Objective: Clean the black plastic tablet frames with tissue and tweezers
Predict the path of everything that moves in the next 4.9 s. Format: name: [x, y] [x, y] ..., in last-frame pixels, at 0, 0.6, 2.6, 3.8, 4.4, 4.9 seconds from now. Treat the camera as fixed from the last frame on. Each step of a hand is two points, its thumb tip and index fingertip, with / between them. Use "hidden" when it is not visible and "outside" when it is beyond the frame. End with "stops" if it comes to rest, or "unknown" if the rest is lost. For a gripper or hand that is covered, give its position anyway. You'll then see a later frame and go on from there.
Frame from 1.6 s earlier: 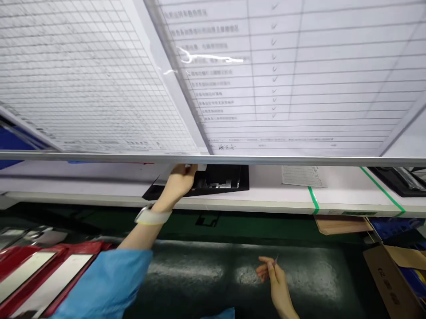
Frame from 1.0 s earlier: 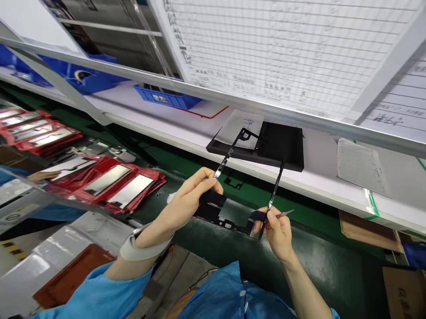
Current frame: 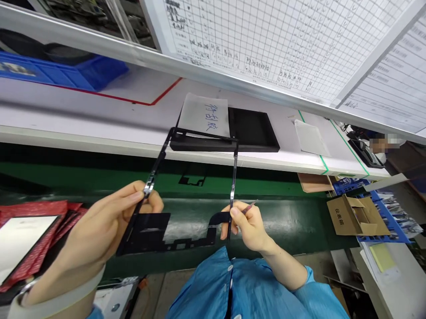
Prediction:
black plastic tablet frame: [190, 191] [209, 191] [197, 233] hidden [209, 224] [210, 233]
metal tweezers with pink pattern: [245, 210] [252, 211] hidden hidden hidden [232, 281]
left hand: [153, 187]/[149, 210] [173, 200]/[169, 215] [189, 220]/[189, 226] unknown
right hand: [231, 207]/[218, 222] [239, 208]/[229, 216] unknown

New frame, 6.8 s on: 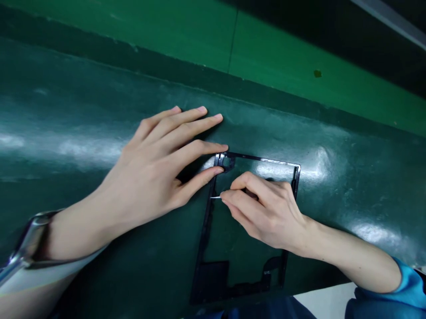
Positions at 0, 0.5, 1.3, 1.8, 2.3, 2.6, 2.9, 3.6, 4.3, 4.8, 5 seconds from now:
right hand: [229, 193]/[228, 198] [230, 193]/[229, 199] [231, 195]/[228, 197] [232, 195]/[230, 202] [233, 196]/[231, 202] [233, 195]/[231, 203] [232, 195]/[231, 204] [228, 198]/[226, 201] [233, 195]/[229, 205] [234, 195]/[232, 206] [232, 197]/[233, 209]

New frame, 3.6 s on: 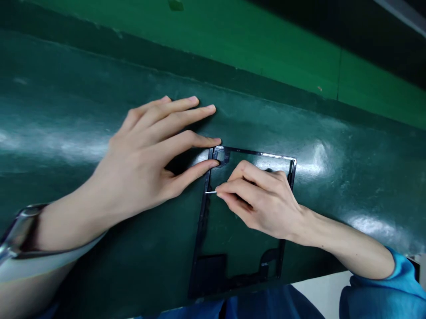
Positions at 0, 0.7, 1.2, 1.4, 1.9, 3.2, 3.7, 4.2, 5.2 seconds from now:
black plastic tablet frame: [243, 221] [243, 221] [243, 221] [243, 221] [243, 221] [243, 221] [243, 221] [243, 221] [251, 243]
metal tweezers with pink pattern: [218, 192] [218, 194] [218, 194] [217, 197] [217, 194] [217, 197] [221, 183] [339, 126] [291, 187]
left hand: [211, 161]/[213, 145] [212, 163]/[214, 146] [209, 162]/[213, 146] [209, 161]/[213, 147] [210, 162]/[212, 147] [212, 159]/[214, 144] [215, 162]/[215, 140] [215, 161]/[217, 146] [147, 230]/[140, 227]
right hand: [223, 190]/[221, 193] [229, 188]/[225, 198] [229, 187]/[228, 199] [228, 189]/[229, 201] [229, 187]/[230, 200] [227, 191]/[230, 200] [235, 188]/[210, 193] [316, 101]/[305, 102] [277, 186]/[277, 178]

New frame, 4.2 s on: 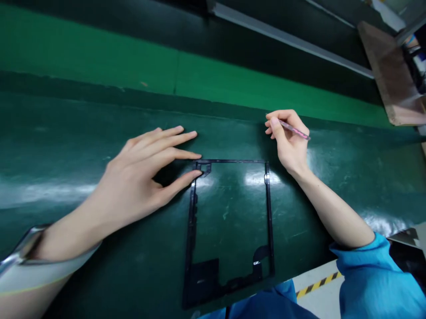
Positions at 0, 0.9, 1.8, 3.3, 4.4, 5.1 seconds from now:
black plastic tablet frame: [230, 227] [236, 237] [230, 259] [218, 282] [223, 276] [222, 271]
metal tweezers with pink pattern: [292, 129] [273, 187] [288, 182] [277, 208] [274, 221] [274, 217]
left hand: [199, 172]/[200, 160] [139, 239]/[131, 242] [224, 199]/[227, 197] [233, 196]/[243, 198] [249, 200]/[243, 201] unknown
right hand: [269, 114]/[265, 117] [260, 188]/[258, 181] [272, 181]/[250, 189] [253, 210]/[239, 210] [255, 216]/[239, 213] [256, 210]/[235, 202]

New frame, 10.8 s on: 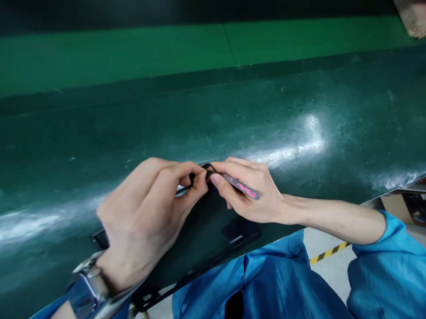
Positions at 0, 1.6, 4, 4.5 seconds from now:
black plastic tablet frame: [181, 237] [179, 239] [207, 226] [178, 240]
metal tweezers with pink pattern: [238, 185] [239, 185] hidden [249, 175]
left hand: [198, 172]/[198, 174] [202, 170]/[193, 173] [219, 164]/[221, 160] [201, 170]/[201, 173]

